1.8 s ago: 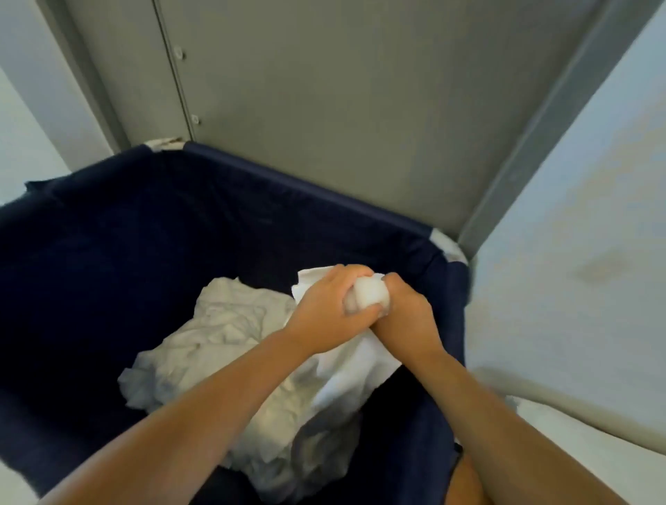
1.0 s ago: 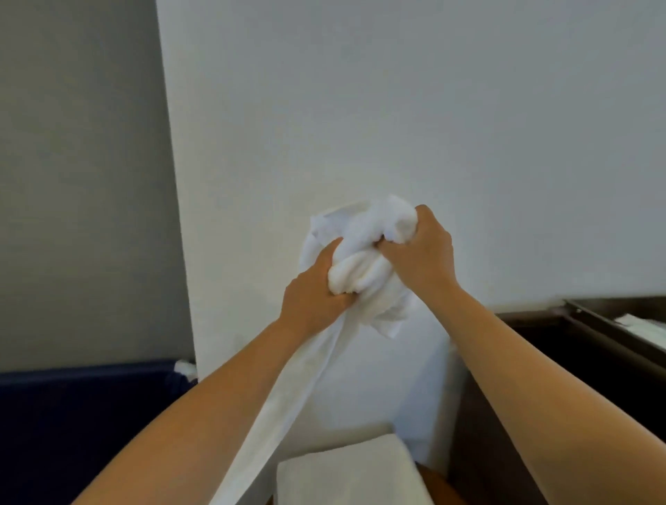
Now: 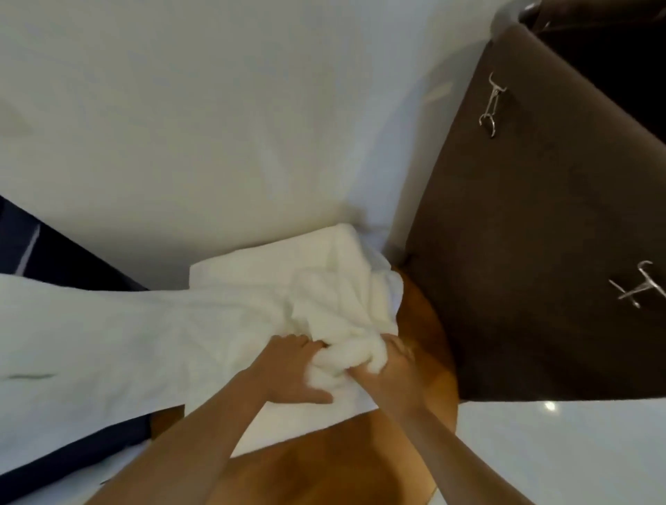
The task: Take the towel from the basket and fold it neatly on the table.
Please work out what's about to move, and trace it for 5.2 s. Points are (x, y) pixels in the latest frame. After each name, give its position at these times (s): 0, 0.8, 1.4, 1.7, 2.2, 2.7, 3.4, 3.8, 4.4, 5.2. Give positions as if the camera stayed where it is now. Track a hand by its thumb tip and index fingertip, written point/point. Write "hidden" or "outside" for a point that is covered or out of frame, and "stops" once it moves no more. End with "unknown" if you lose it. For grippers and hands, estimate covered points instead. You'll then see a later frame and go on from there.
white towel: (219, 333) (231, 336) (309, 360) (303, 340) (275, 353) (280, 364) (157, 446) (130, 442) (164, 389) (115, 380)
left hand: (337, 395)/(327, 338) (336, 261)/(337, 256) (370, 252)/(365, 238) (371, 202)/(352, 170) (315, 134)/(296, 156) (279, 222)/(255, 246) (124, 140)/(152, 226) (82, 121)/outside (72, 188)/(75, 251) (20, 171)/outside
right hand: (337, 358)/(366, 336) (401, 285)/(395, 293) (386, 201)/(392, 208) (399, 185)/(446, 189) (324, 131)/(341, 146) outside outside/(150, 102) (195, 188)/(202, 69) (335, 43)/(342, 102) (265, 160)/(276, 173)

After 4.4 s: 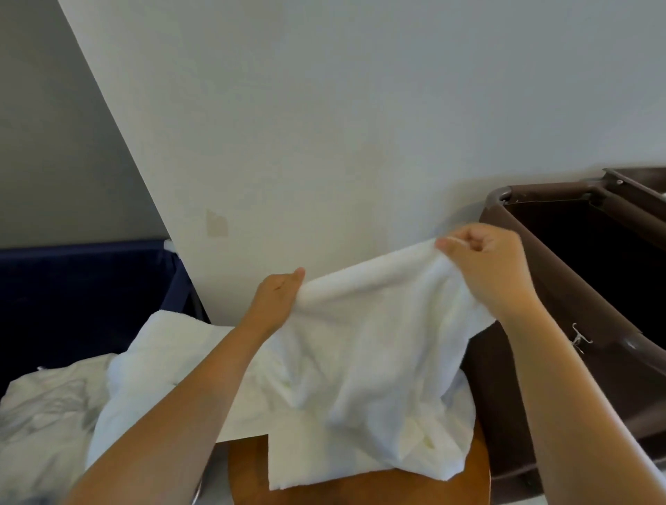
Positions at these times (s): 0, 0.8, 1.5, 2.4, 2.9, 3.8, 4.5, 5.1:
white towel: (349, 354) (325, 349) (317, 342) (321, 354) (324, 375) (320, 369) (313, 383) (320, 393)
left hand: (304, 266)/(299, 293) (298, 258)/(275, 280) (319, 263)/(292, 279) (329, 286)/(313, 281) (355, 324)/(361, 313) (321, 290)/(312, 299) (351, 292)/(317, 302) (386, 300)/(363, 316)
right hand: (438, 235)/(440, 250) (399, 262)/(400, 267) (401, 245)/(409, 260) (407, 276)/(421, 287) (355, 311)/(371, 312) (377, 284)/(394, 301) (356, 295)/(362, 309) (368, 311)/(360, 305)

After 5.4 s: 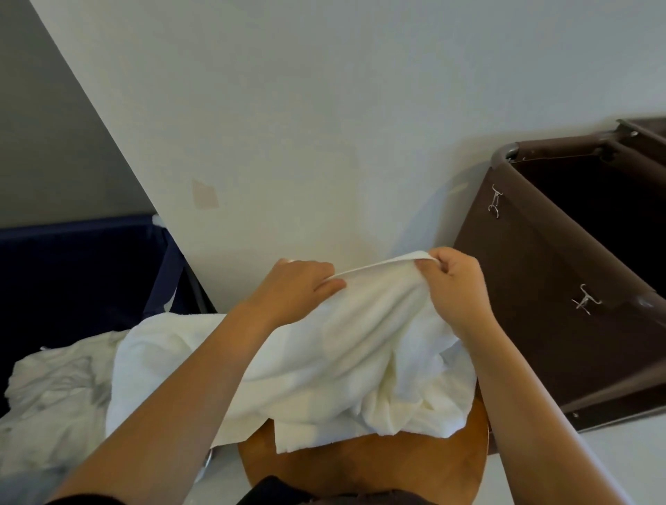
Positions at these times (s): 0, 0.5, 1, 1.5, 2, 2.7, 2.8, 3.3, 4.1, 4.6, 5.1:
white towel: (333, 354) (358, 366) (355, 379) (357, 369) (354, 359) (353, 353) (356, 352) (353, 349) (352, 335) (344, 246) (359, 113)
left hand: (343, 273)/(317, 286) (356, 269)/(343, 291) (354, 297)/(360, 285) (341, 297)/(353, 285) (311, 292)/(325, 289) (319, 272)/(327, 273) (317, 271)/(327, 274) (295, 266)/(307, 269) (291, 259)/(297, 272) (249, 78)/(242, 97) outside
right hand: (421, 256)/(433, 279) (370, 292)/(359, 281) (351, 302)/(368, 320) (339, 300)/(360, 314) (370, 297)/(372, 308) (368, 300)/(362, 295) (369, 297)/(366, 290) (358, 286)/(354, 280) (396, 251)/(392, 264) (418, 81)/(405, 95) outside

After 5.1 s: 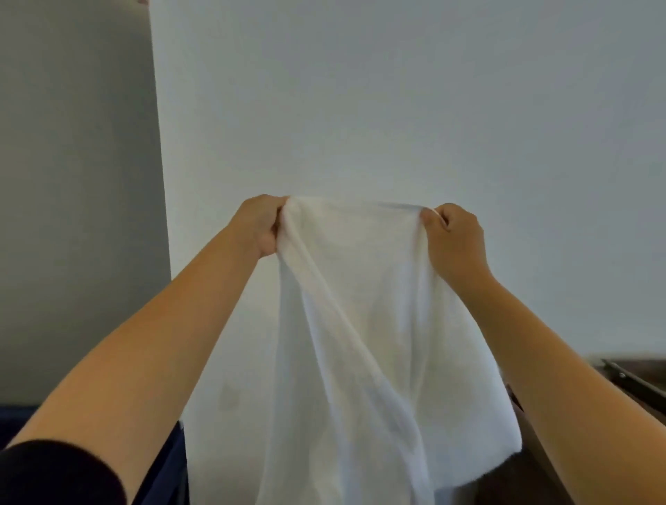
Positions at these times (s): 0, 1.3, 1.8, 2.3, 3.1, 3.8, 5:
white towel: (369, 375) (345, 487) outside outside outside outside outside
left hand: (296, 204)/(302, 205) (355, 368)/(360, 357) (372, 454)/(345, 448) (366, 427)/(338, 419) (318, 411)/(289, 405) (277, 403)/(258, 409) (372, 420)/(335, 412)
right hand: (432, 209)/(440, 231) (347, 352)/(357, 372) (370, 476)/(393, 498) (408, 469)/(418, 500) (423, 434)/(417, 439) (393, 432)/(418, 458) (375, 467)/(387, 478)

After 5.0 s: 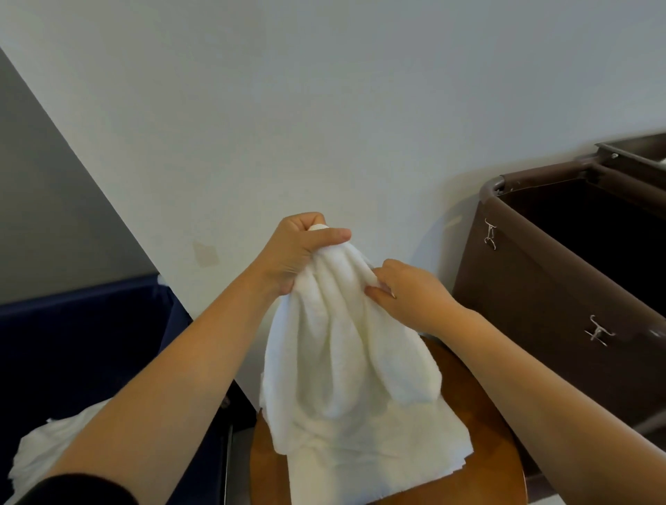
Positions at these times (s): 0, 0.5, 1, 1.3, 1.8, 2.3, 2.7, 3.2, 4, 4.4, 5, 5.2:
white towel: (343, 338) (335, 336) (323, 346) (326, 347) (332, 336) (332, 167) (319, 133) (329, 203) (324, 354) (328, 364) (341, 384) (343, 379)
left hand: (354, 237)/(310, 237) (311, 230)/(286, 239) (262, 232)/(237, 246) (257, 246)/(231, 264) (265, 222)/(230, 238) outside outside (224, 25)/(195, 10) (340, 383)/(348, 381) (352, 385)/(363, 392) (300, 370)/(307, 364) (300, 347)/(303, 340)
right hand: (363, 281)/(376, 288) (356, 269)/(368, 274) (391, 296)/(408, 294) (408, 245)/(421, 241) (431, 206)/(430, 206) outside outside outside (352, 374)/(349, 375) (361, 393)/(362, 391) (422, 422)/(408, 401) (427, 437)/(415, 406)

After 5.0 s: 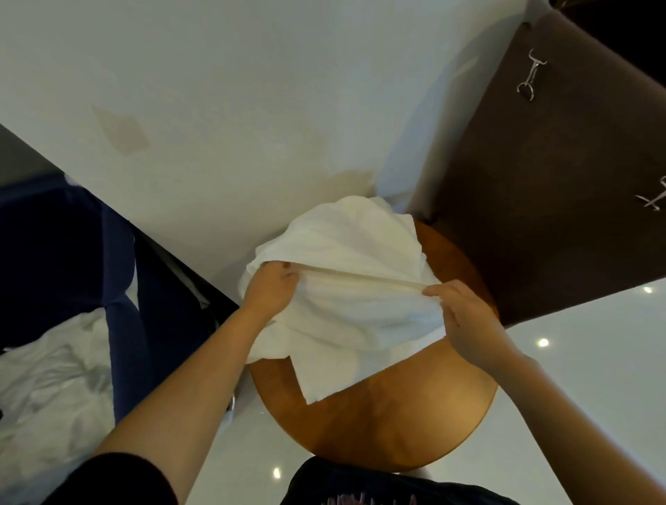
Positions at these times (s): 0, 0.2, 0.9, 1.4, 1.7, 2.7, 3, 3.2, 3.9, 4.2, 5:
white towel: (343, 281) (346, 277) (351, 276) (348, 276) (349, 280) (350, 221) (316, 56) outside hidden hidden outside
left hand: (292, 272)/(298, 264) (288, 248)/(290, 238) (286, 233)/(271, 224) (274, 253)/(279, 254) (261, 244)/(268, 240) (137, 57)/(163, 59) unknown
right hand: (438, 309)/(420, 290) (443, 322)/(429, 294) (456, 337)/(436, 308) (448, 327)/(427, 303) (435, 312)/(424, 297) (496, 91)/(474, 69) outside unknown

